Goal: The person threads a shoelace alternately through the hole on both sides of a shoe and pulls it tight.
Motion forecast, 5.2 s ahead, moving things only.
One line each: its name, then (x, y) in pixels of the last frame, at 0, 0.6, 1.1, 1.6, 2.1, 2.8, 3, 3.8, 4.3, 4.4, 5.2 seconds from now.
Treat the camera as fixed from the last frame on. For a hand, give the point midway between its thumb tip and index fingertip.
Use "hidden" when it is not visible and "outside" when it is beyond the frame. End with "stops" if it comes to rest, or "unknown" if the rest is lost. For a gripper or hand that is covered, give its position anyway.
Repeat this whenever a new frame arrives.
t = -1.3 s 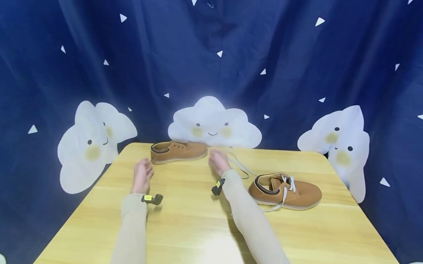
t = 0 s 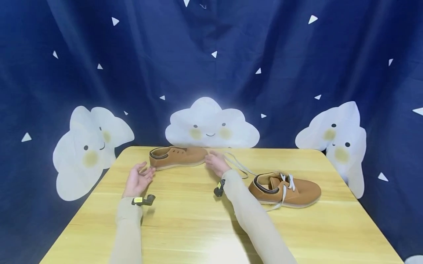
brown leather shoe: (178, 157) (184, 168) (188, 177) (200, 187) (210, 191) (222, 195) stops
white shoelace: (237, 164) (237, 164) (237, 164) (237, 164) (237, 164) (237, 164) (237, 164) (237, 164) (231, 164) (231, 164) (230, 156)
brown leather shoe with white laces: (285, 191) (285, 191) (285, 191) (285, 191) (292, 189) (294, 188) (294, 192) stops
left hand: (144, 163) (152, 174) (160, 183) (171, 190) (183, 195) (195, 199) stops
right hand: (207, 155) (211, 167) (214, 180) (229, 194) (239, 198) (253, 203) (256, 202) (244, 171) (245, 170) (244, 171) (232, 151)

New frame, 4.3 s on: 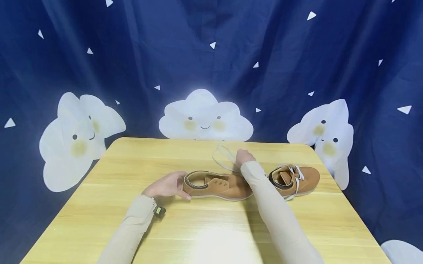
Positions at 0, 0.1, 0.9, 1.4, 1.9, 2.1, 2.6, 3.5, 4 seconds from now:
white shoelace: (226, 156) (226, 156) (228, 148) (230, 134) (224, 150) (224, 162) (226, 173) (223, 208) (222, 208)
left hand: (191, 190) (191, 190) (190, 190) (187, 167) (209, 160) (215, 174) (197, 178) (203, 187) (211, 195)
right hand: (239, 163) (238, 164) (228, 143) (230, 133) (223, 154) (227, 165) (250, 178) (236, 195) (227, 201)

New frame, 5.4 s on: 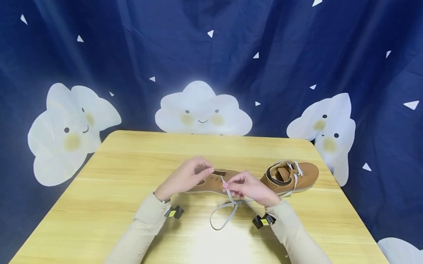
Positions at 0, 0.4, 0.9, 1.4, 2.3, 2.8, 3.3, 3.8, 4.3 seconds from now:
white shoelace: (229, 216) (229, 217) (229, 217) (229, 217) (229, 207) (227, 203) stops
left hand: (213, 173) (217, 173) (221, 174) (223, 174) (223, 166) (220, 173) (221, 170) (221, 171) (224, 168)
right hand: (222, 191) (224, 195) (220, 192) (219, 188) (221, 170) (225, 167) (224, 179) (222, 175) (221, 174)

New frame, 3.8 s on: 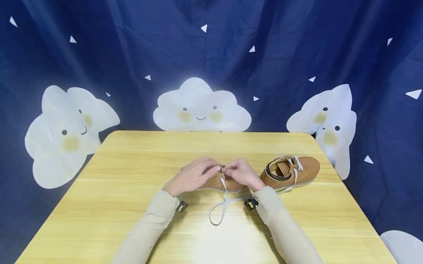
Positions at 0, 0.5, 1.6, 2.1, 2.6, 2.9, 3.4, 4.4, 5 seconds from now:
white shoelace: (226, 201) (226, 201) (226, 200) (222, 199) (210, 194) (212, 190) (216, 186) (221, 184) (221, 183)
left hand: (219, 168) (222, 165) (220, 162) (210, 176) stops
right hand: (221, 172) (220, 171) (219, 164) (220, 159) (222, 154) (224, 149) (230, 145) (240, 142) (238, 144)

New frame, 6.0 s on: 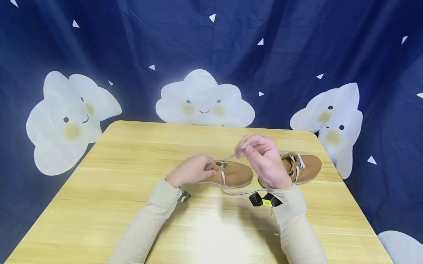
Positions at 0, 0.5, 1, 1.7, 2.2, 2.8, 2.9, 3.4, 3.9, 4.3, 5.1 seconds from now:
white shoelace: (223, 178) (224, 179) (224, 179) (228, 188) (233, 192) (224, 176) (224, 176) (224, 174) (224, 173) (223, 172) (223, 169)
left hand: (212, 175) (211, 174) (213, 175) (214, 173) (216, 178) (218, 171) (218, 170) (218, 162) (219, 154) (219, 151) (211, 141)
right hand: (242, 150) (221, 171) (227, 174) (225, 178) (218, 178) (233, 162) (239, 166) (240, 181) stops

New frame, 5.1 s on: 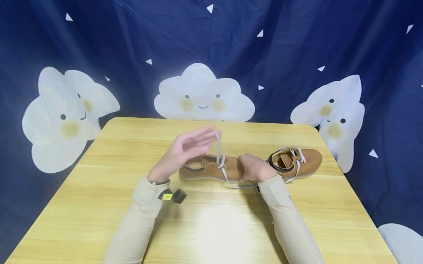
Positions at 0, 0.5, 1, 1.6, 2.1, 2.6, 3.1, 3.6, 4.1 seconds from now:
white shoelace: (222, 165) (222, 163) (223, 166) (223, 166) (226, 168) (227, 162) (230, 150) stops
left hand: (210, 136) (188, 128) (190, 140) (214, 148) (225, 169) (227, 172) (226, 160) (225, 157) (226, 156)
right hand: (240, 177) (241, 177) (234, 178) (230, 176) (233, 176) (230, 165) (229, 147) (229, 151) (232, 149)

